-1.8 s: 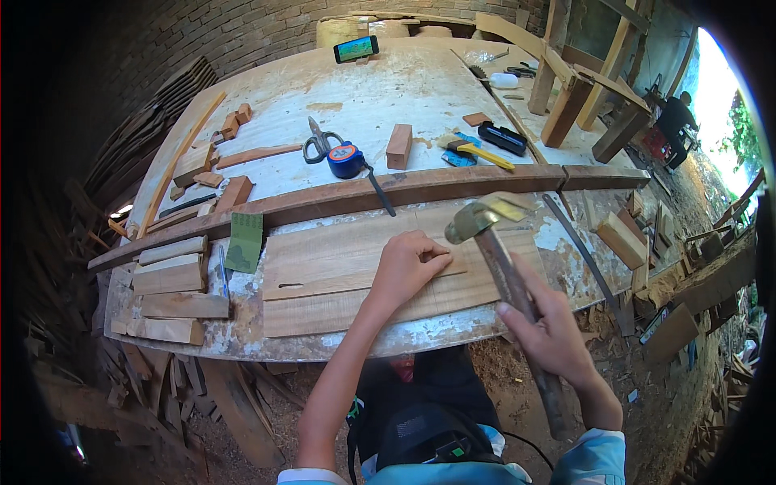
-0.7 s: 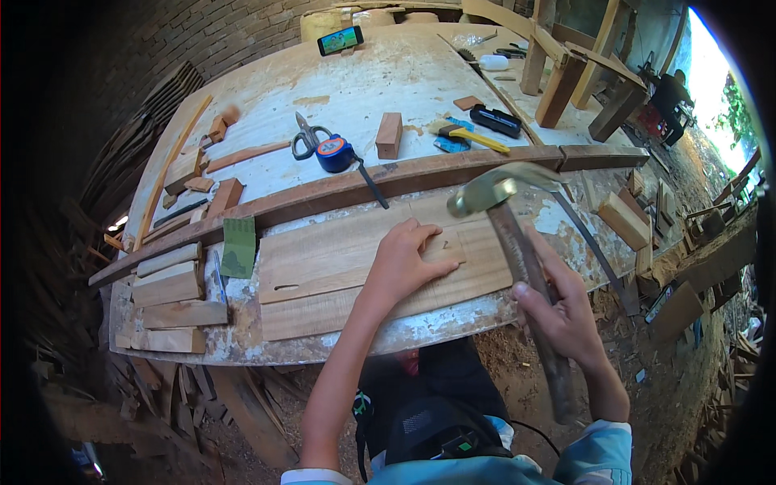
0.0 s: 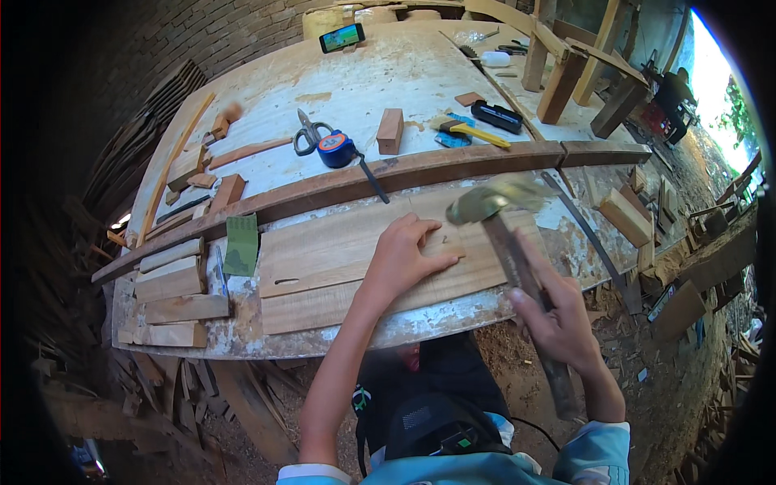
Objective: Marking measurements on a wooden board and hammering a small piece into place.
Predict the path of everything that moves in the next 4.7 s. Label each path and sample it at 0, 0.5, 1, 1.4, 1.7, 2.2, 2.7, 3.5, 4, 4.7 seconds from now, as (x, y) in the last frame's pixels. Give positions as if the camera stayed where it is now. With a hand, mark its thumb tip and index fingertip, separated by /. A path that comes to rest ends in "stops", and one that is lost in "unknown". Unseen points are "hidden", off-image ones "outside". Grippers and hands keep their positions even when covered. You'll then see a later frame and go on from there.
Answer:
claw hammer with wooden handle: (515, 267) (520, 236) (527, 237) (533, 234) (535, 235) (534, 241) (533, 241) (536, 247) (512, 248) (412, 286)
thin slotted wooden strip: (358, 273) (359, 268) (345, 244) (397, 248) (412, 243) (412, 243) (412, 243) (412, 243) (403, 244) (445, 237)
small metal nail: (444, 240) hidden hidden hidden hidden (310, 249) (316, 251) (326, 253) (313, 255) (327, 256)
left hand: (453, 261)/(436, 228) (453, 263)/(444, 236) (450, 203)/(446, 202) (477, 191)/(479, 184) (345, 240)/(366, 220) (314, 260)/(315, 242) (320, 257)/(321, 250) (322, 254)/(323, 248) (319, 263)/(317, 258) (334, 265)/(329, 257)
right hand: (514, 299)/(518, 239) (510, 237)/(510, 194) (523, 222)/(527, 192) (534, 220)/(549, 192) (537, 219)/(549, 192) (537, 215)/(547, 192) (536, 214)/(547, 192) (536, 210)/(542, 190) (500, 254)/(517, 200) (411, 312)/(395, 237)

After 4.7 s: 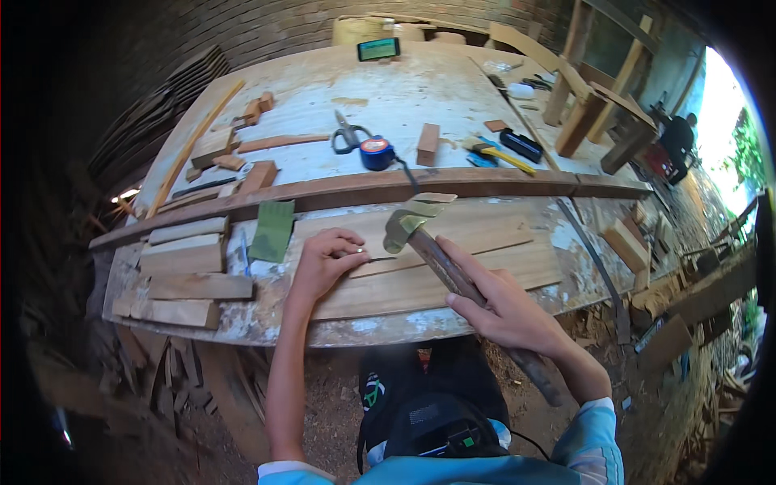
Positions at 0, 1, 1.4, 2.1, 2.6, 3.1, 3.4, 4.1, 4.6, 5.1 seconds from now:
claw hammer with wooden handle: (455, 279) (419, 260) (423, 260) (412, 269) (413, 272) (418, 281) (479, 292) (542, 292) (541, 281) (542, 270)
thin slotted wooden strip: (467, 246) (460, 246) (422, 256) (458, 250) (460, 250) (448, 248) (421, 256) (426, 245) (414, 234) (417, 233)
left hand: (366, 259)/(361, 252) (377, 270)/(357, 252) (382, 276)/(364, 230) (382, 277)/(356, 212) (385, 276)/(365, 224) (386, 276)/(370, 223) (384, 278)/(370, 230) (387, 270)/(378, 238) (381, 259)/(368, 242) (383, 259)/(366, 240)
right hand: (452, 302)/(443, 234) (417, 290)/(404, 227) (424, 277)/(412, 215) (422, 295)/(396, 233) (412, 289)/(394, 226) (422, 289)/(403, 236) (478, 304)/(476, 255) (537, 300)/(550, 259) (542, 281)/(542, 245) (532, 257)/(529, 229)

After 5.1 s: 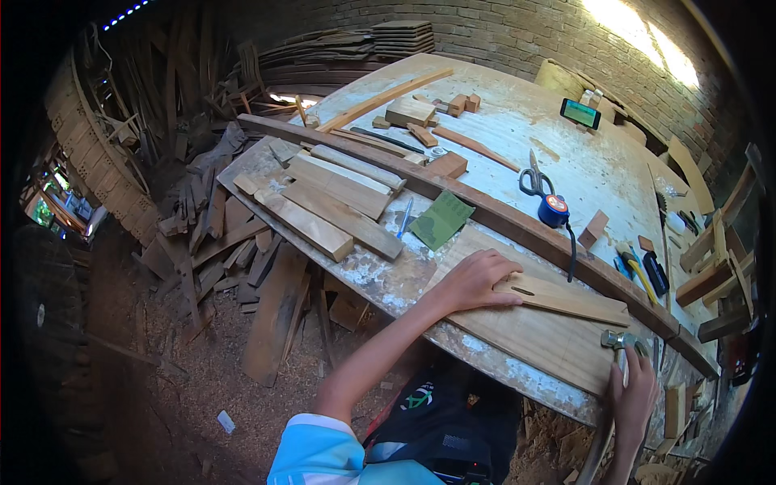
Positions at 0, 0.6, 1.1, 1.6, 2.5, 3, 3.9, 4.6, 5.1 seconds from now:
thin slotted wooden strip: (564, 301) (548, 298) (584, 298) (557, 293) (584, 306) stops
slim reddish wooden block: (593, 229) (593, 229) (593, 229) (593, 229) (552, 211) (524, 241) (520, 245) (523, 244) (542, 236)
thick reddish wooden block: (446, 166) (446, 166) (446, 166) (446, 166) (446, 166) (446, 166) (446, 166) (452, 165) (496, 195)
pale grey-tan wooden block: (284, 152) (284, 152) (307, 140) (334, 128) (537, 210) (507, 228) (504, 233) (545, 212) (545, 212)
left hand: (517, 302)/(513, 278) (437, 242)/(437, 231) (330, 144)/(333, 146) (314, 138)/(319, 128) (535, 230)/(529, 200) (509, 257)/(505, 218) (508, 270)/(501, 230) (461, 174)/(447, 156) (501, 227)/(491, 155)
right hand: (614, 374)/(627, 350) (543, 331)/(550, 294) (533, 333)/(541, 295) (530, 338)/(535, 301) (541, 236)/(563, 196) (505, 269)/(520, 237) (503, 271)/(522, 248) (508, 265)/(526, 232) (526, 260)/(539, 231)

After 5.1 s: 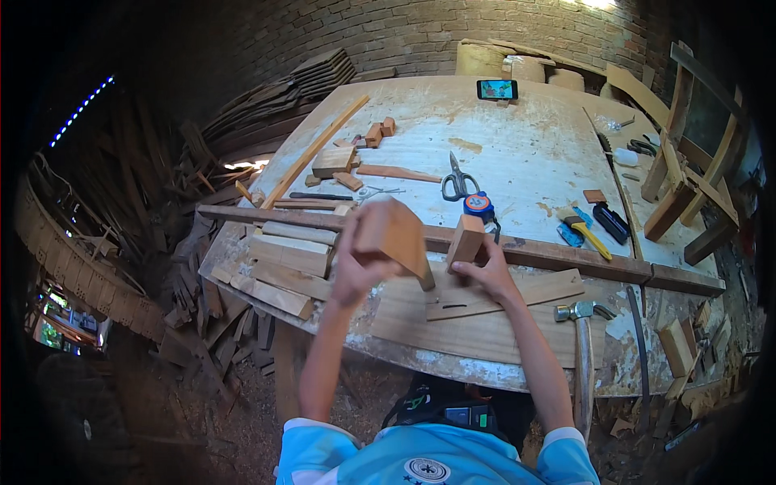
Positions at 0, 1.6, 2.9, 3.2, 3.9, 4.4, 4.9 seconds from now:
slim reddish wooden block: (466, 241) (475, 254) (457, 250) (472, 254) (470, 252) (505, 229) (526, 215)
thick reddish wooden block: (390, 236) (454, 258) (424, 250) (432, 254) (433, 254) (444, 255) (442, 256)
left hand: (396, 267)/(374, 204) (473, 280)/(447, 229) (442, 274)/(432, 235) (443, 268)/(422, 230) (447, 271)/(429, 230) (455, 277)/(435, 229) (451, 273)/(436, 228)
right hand: (455, 269)/(466, 234) (474, 284)/(474, 243) (462, 280)/(475, 251) (472, 280)/(485, 248) (469, 278)/(485, 245) (504, 242)/(526, 225) (526, 232)/(535, 219)

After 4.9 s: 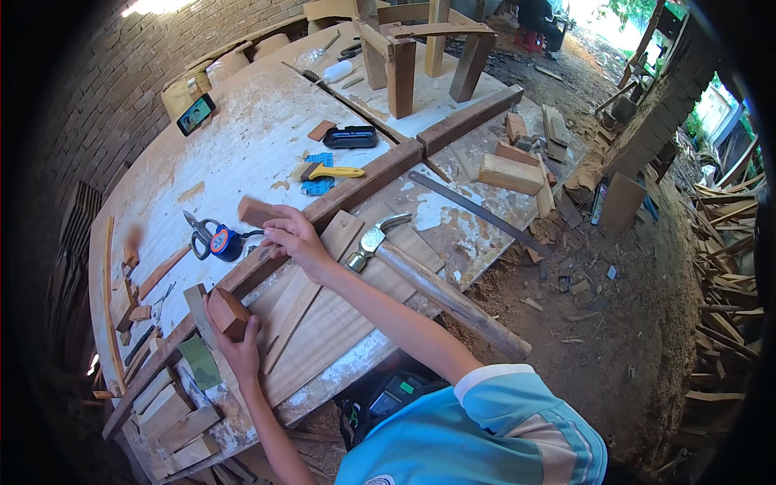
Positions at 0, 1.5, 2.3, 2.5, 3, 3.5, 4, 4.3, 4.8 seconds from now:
slim reddish wooden block: (259, 213) (255, 235) stops
thick reddish wooden block: (229, 314) (197, 280) stops
pale grey-tan wooden block: (198, 310) (204, 322) (454, 214) (514, 155) (516, 161) (511, 161) (264, 383) (248, 405) (268, 423)
left hand: (251, 318)/(207, 297) (224, 315)/(187, 298) (342, 318)/(334, 292) (253, 360)/(247, 347) (226, 381)/(226, 375) (228, 379)/(228, 375) (300, 373)/(256, 344) (276, 392)/(239, 368) (299, 391)/(255, 362)
right hand: (268, 228)/(273, 207) (504, 285)/(499, 271) (487, 222)/(476, 196) (528, 174)/(522, 148) (536, 176)/(525, 152) (539, 171)/(526, 148) (321, 316)/(304, 309) (277, 336)/(281, 346) (302, 398)/(288, 375)

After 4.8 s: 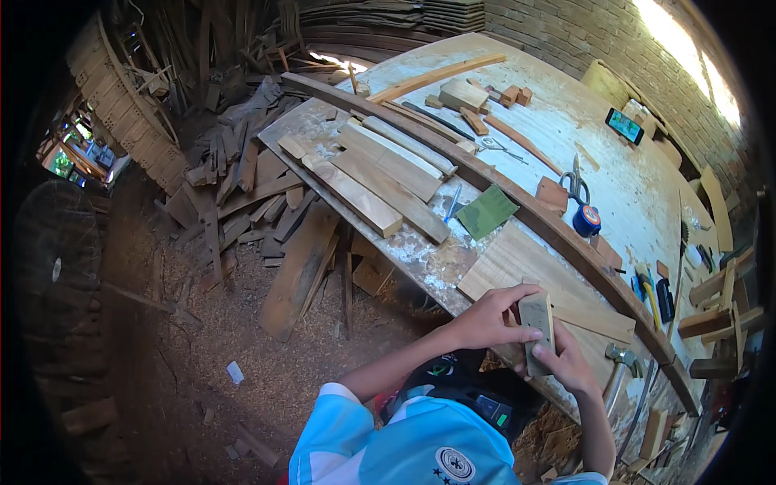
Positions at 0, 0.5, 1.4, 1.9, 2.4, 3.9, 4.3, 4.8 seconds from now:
claw hammer with wooden handle: (614, 388) (614, 388) (609, 407) (583, 404) (575, 386) (574, 402) (571, 407) (605, 372)
pale grey-tan wooden block: (537, 332) (509, 322) (559, 317) (512, 352) (505, 353) (520, 322) (534, 309) (536, 333)
left hand: (535, 341)/(543, 290) (509, 319)/(536, 301) (546, 327)/(559, 298) (505, 369)/(515, 332) (499, 369)/(489, 348) (540, 306)/(513, 305) (548, 300)/(534, 295) (514, 330)/(501, 353)
right hand: (535, 348)/(531, 321) (556, 375)/(567, 314) (608, 393)/(637, 384) (578, 380)/(576, 379) (549, 386)/(557, 362) (562, 384)/(567, 378) (562, 385)/(568, 377) (591, 361)/(589, 361)

